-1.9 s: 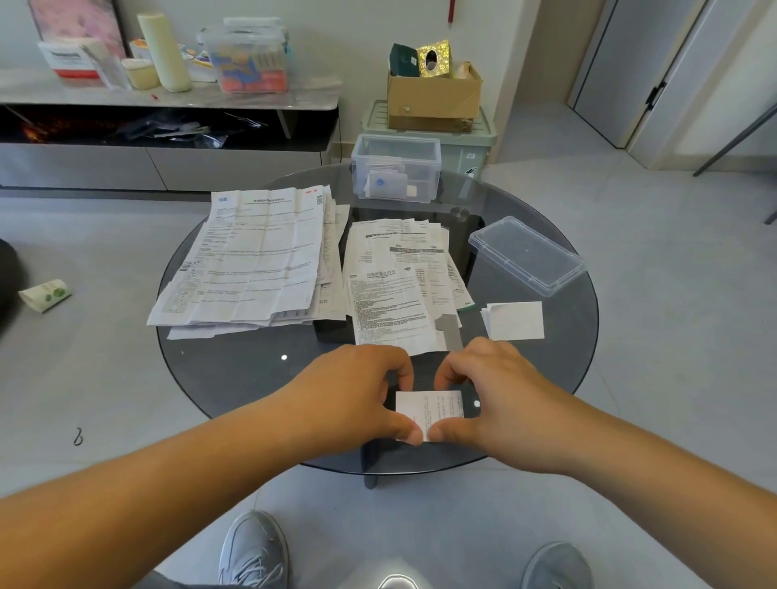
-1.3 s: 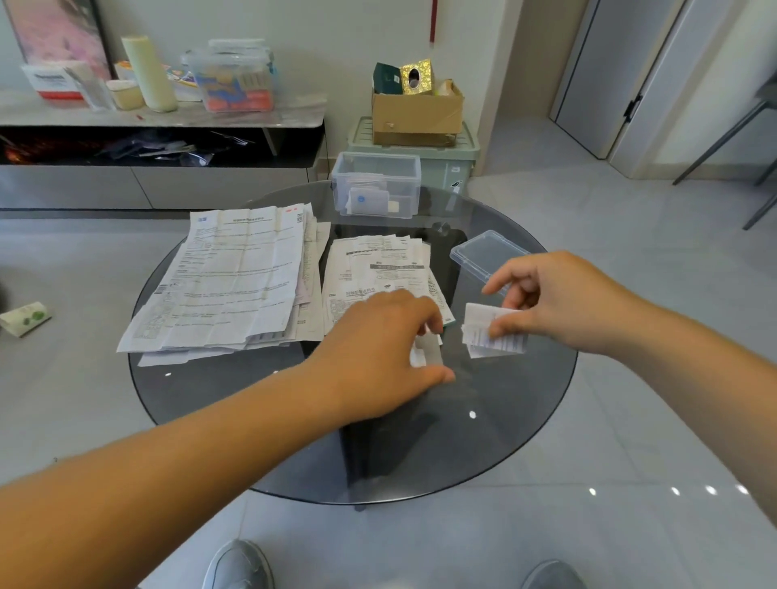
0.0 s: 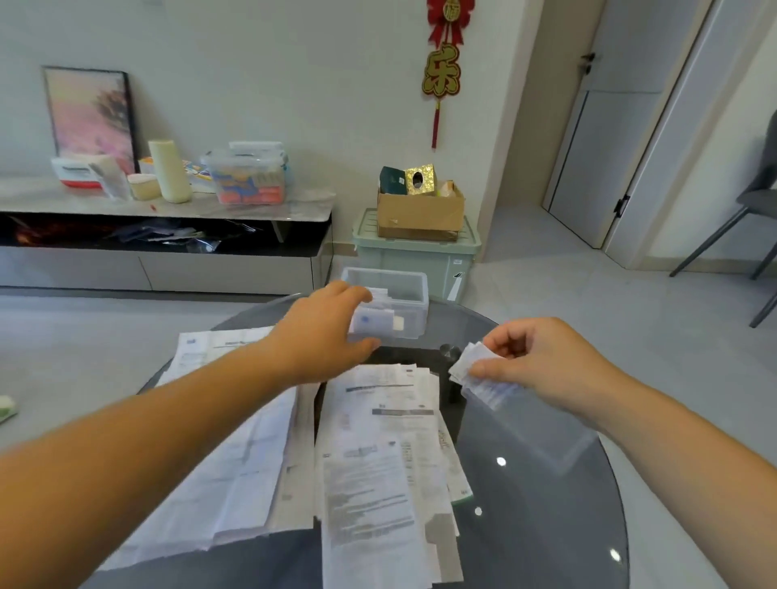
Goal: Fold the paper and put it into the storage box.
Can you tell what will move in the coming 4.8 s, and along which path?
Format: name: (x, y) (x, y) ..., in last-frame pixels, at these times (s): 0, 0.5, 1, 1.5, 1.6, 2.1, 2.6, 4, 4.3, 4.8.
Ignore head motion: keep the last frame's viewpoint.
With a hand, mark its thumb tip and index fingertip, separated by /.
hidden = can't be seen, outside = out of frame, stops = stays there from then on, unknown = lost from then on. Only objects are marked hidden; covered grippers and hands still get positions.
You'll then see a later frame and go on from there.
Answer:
small folded printed leaflet: (480, 368) (384, 269) (382, 278) (382, 276) (381, 279) (385, 288) hidden hidden hidden hidden
folded white paper bundle: (489, 385) (381, 272) (379, 281) (379, 279) (379, 283) (381, 290) hidden hidden hidden hidden
white printed leaflet: (370, 516) hidden hidden hidden hidden hidden hidden (378, 560) (371, 564) (380, 555)
left hand: (381, 340)/(376, 295) (373, 327)/(370, 294) (374, 325)/(376, 299) (373, 327)/(378, 298) (372, 328)/(379, 299) (374, 321)/(382, 288) (373, 324)/(377, 295) outside outside (369, 574)/(343, 518)
right hand: (469, 374)/(474, 361) (390, 264)/(386, 263) (394, 270)/(385, 267) (393, 270)/(386, 267) (392, 270)/(384, 268) (388, 275)/(378, 270) (393, 283)/(381, 283) outside/(399, 585) outside (385, 568)/(404, 492)

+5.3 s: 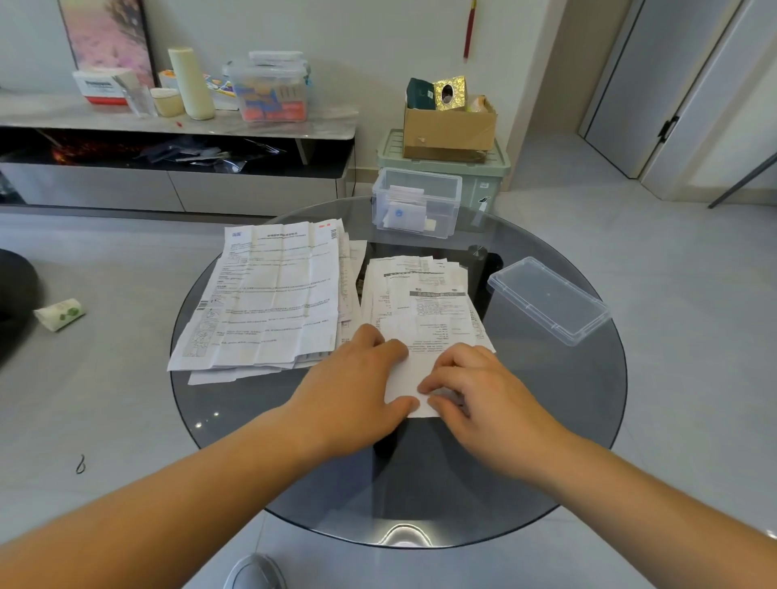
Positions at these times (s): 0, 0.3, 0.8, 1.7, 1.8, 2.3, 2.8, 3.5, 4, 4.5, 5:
white printed leaflet: (413, 384) (421, 391) (424, 437) (421, 431) (421, 432) (486, 441) (544, 385) stops
white leaflet with black title: (425, 333) (425, 333) (425, 333) (425, 333) (425, 333) (425, 363) (444, 417) (431, 429) (427, 423) (419, 414) (416, 398)
white leaflet with gray header band: (442, 310) (442, 310) (442, 310) (442, 310) (442, 310) (442, 310) (442, 310) (422, 359) (427, 365) stops
left hand: (421, 390)/(409, 342) (409, 360)/(405, 349) (431, 467)/(407, 474) (418, 446)/(372, 420) (414, 450)/(368, 423) (467, 464)/(452, 371) (457, 483)/(455, 404) (432, 484)/(435, 436) (415, 425)/(405, 439) (430, 381)/(402, 407) (413, 401)/(408, 338)
right hand: (429, 393)/(416, 388) (412, 427)/(419, 396) (432, 434)/(432, 441) (429, 441)/(457, 393) (432, 441)/(456, 390) (503, 475)/(497, 468) (506, 429)/(498, 413) (443, 481)/(431, 446) (434, 503)/(426, 422) (436, 403)/(435, 411) (437, 409)/(442, 388)

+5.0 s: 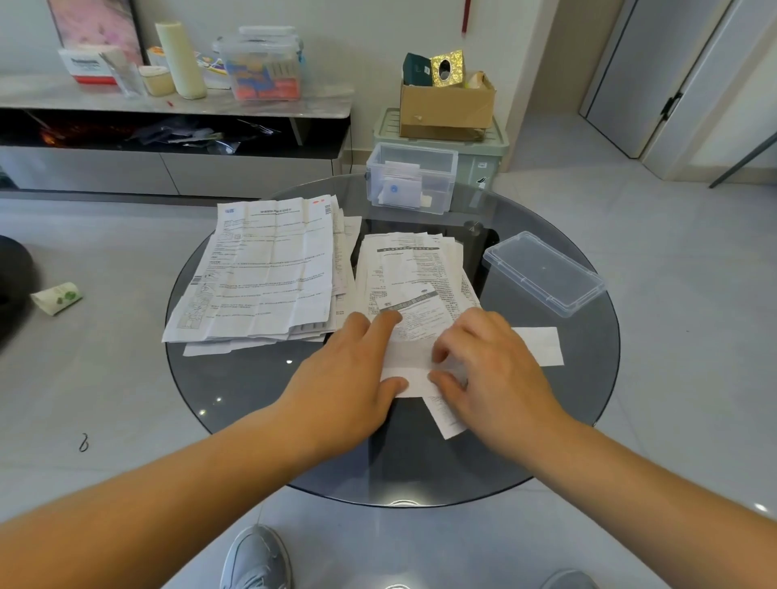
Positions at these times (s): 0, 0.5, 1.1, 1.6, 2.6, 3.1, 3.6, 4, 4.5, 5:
white leaflet with black title: (410, 369) (412, 375) (417, 388) (423, 414) (432, 419) (434, 422) (425, 424) (430, 392) (534, 335) (527, 343)
left hand: (407, 370)/(402, 309) (403, 375)/(413, 347) (409, 364)/(395, 362) (411, 396)/(407, 422) (433, 437)/(412, 386) (432, 424)/(410, 401) (430, 434)/(408, 411) (441, 403)/(421, 384) (497, 347)/(513, 320) (517, 354)/(512, 322)
right hand: (431, 378)/(436, 358) (454, 415)/(429, 398) (431, 430)/(416, 390) (416, 453)/(422, 435) (425, 450)/(435, 386) (426, 454)/(447, 402) (421, 447)/(426, 388) (430, 389)/(444, 397) (534, 330)/(553, 339) (523, 343)/(538, 312)

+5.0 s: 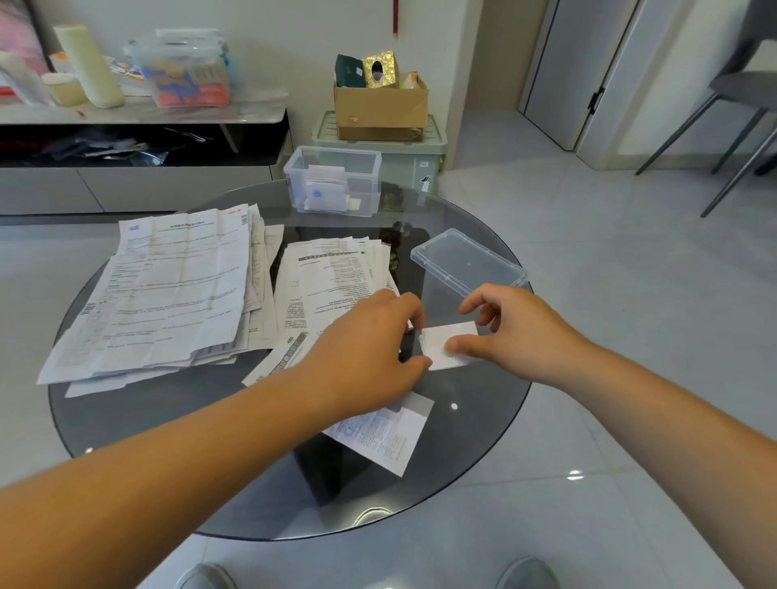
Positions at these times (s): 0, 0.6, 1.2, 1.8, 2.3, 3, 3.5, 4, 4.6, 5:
white leaflet with gray header band: (370, 423) (342, 403) (320, 476) (304, 442) (311, 420) (313, 446) (319, 479) (314, 455) (314, 459) (310, 461)
left hand: (434, 355)/(428, 323) (343, 457)/(344, 426) outside/(344, 479) (302, 499)/(307, 472) (313, 426)/(283, 367) (302, 478)/(324, 425) (317, 538)/(317, 482) (308, 453)/(287, 431) (303, 481)/(313, 439) (297, 497)/(308, 440)
right hand: (443, 343)/(458, 310) (361, 468)/(363, 418) (344, 506)/(340, 467) (351, 445)/(337, 451) (311, 429)/(344, 344) (350, 472)/(327, 458) (326, 564)/(337, 475) (320, 446)/(341, 407) (331, 452)/(354, 394) (340, 449)/(327, 424)

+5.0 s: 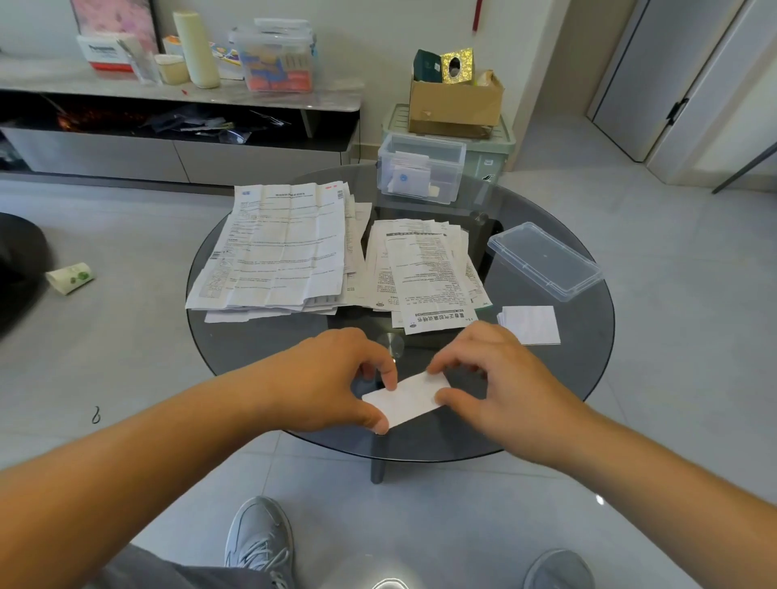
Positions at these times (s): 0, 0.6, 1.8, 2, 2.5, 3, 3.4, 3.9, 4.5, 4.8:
white leaflet with black title: (529, 324) (529, 324) (529, 324) (529, 324) (529, 324) (529, 324) (529, 324) (529, 324) (529, 324) (544, 334)
white leaflet with gray header band: (407, 400) (415, 399) (417, 385) (417, 380) (413, 386) (412, 388) (420, 391) (513, 321) (521, 326) (526, 328)
left hand: (395, 427)/(402, 384) (425, 431)/(410, 384) (430, 399)/(409, 386) (428, 380)/(397, 383) (417, 379)/(404, 367) (415, 370)/(403, 367) (433, 373)/(423, 359) (515, 296)/(522, 288) (537, 338)/(511, 313) (544, 352)/(522, 313)
right hand: (432, 394)/(422, 372) (430, 390)/(417, 357) (417, 391)/(419, 385) (400, 391)/(416, 352) (400, 398)/(425, 353) (406, 395)/(426, 358) (413, 403)/(424, 358) (513, 324)/(514, 317) (519, 323)/(524, 318) (520, 330)/(524, 318)

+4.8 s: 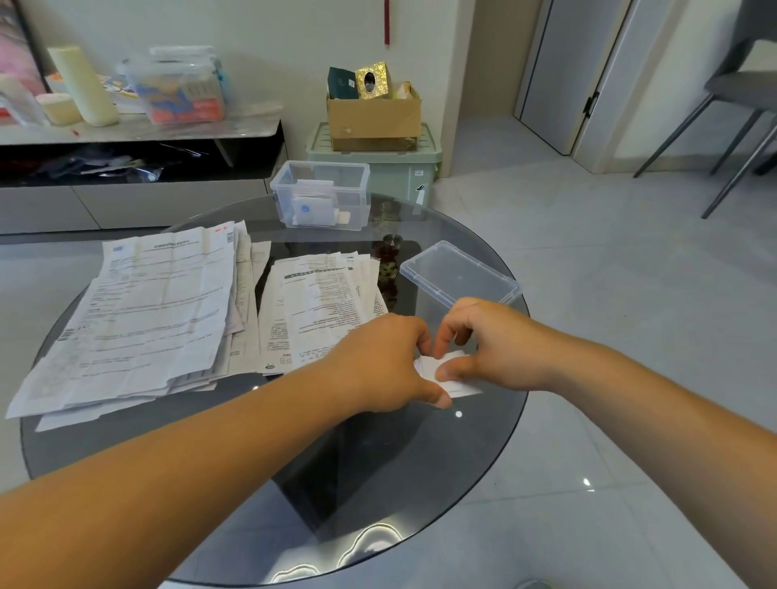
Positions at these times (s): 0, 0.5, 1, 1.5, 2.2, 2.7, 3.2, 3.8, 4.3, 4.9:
white printed leaflet: (454, 384) (455, 387) (398, 324) (335, 140) (315, 152) (312, 166) (310, 181) hidden hidden hidden
white leaflet with black title: (450, 380) (452, 382) (392, 318) (332, 136) (311, 147) (308, 161) (305, 176) hidden hidden hidden
white leaflet with gray header band: (437, 370) (439, 372) (388, 315) (333, 137) (314, 151) (311, 165) (310, 181) hidden hidden hidden
clear plastic storage box: (322, 194) (322, 194) (322, 194) (322, 194) (326, 196) (324, 203) (331, 212) stops
left hand: (456, 398)/(433, 352) (456, 395)/(441, 350) (387, 298)/(390, 302) (312, 210)/(310, 158) (319, 224)/(323, 173) (321, 235)/(315, 208) (339, 238)/(335, 190) (319, 241)/(317, 197) (320, 240)/(324, 181) (311, 241)/(314, 169)
right hand: (430, 374)/(433, 360) (433, 383)/(438, 360) (397, 307)/(383, 311) (350, 127)/(335, 128) (324, 139)/(328, 163) (322, 152)/(332, 181) (314, 176)/(322, 209) (317, 196)/(320, 199) (317, 203)/(324, 196) (325, 197)/(325, 212)

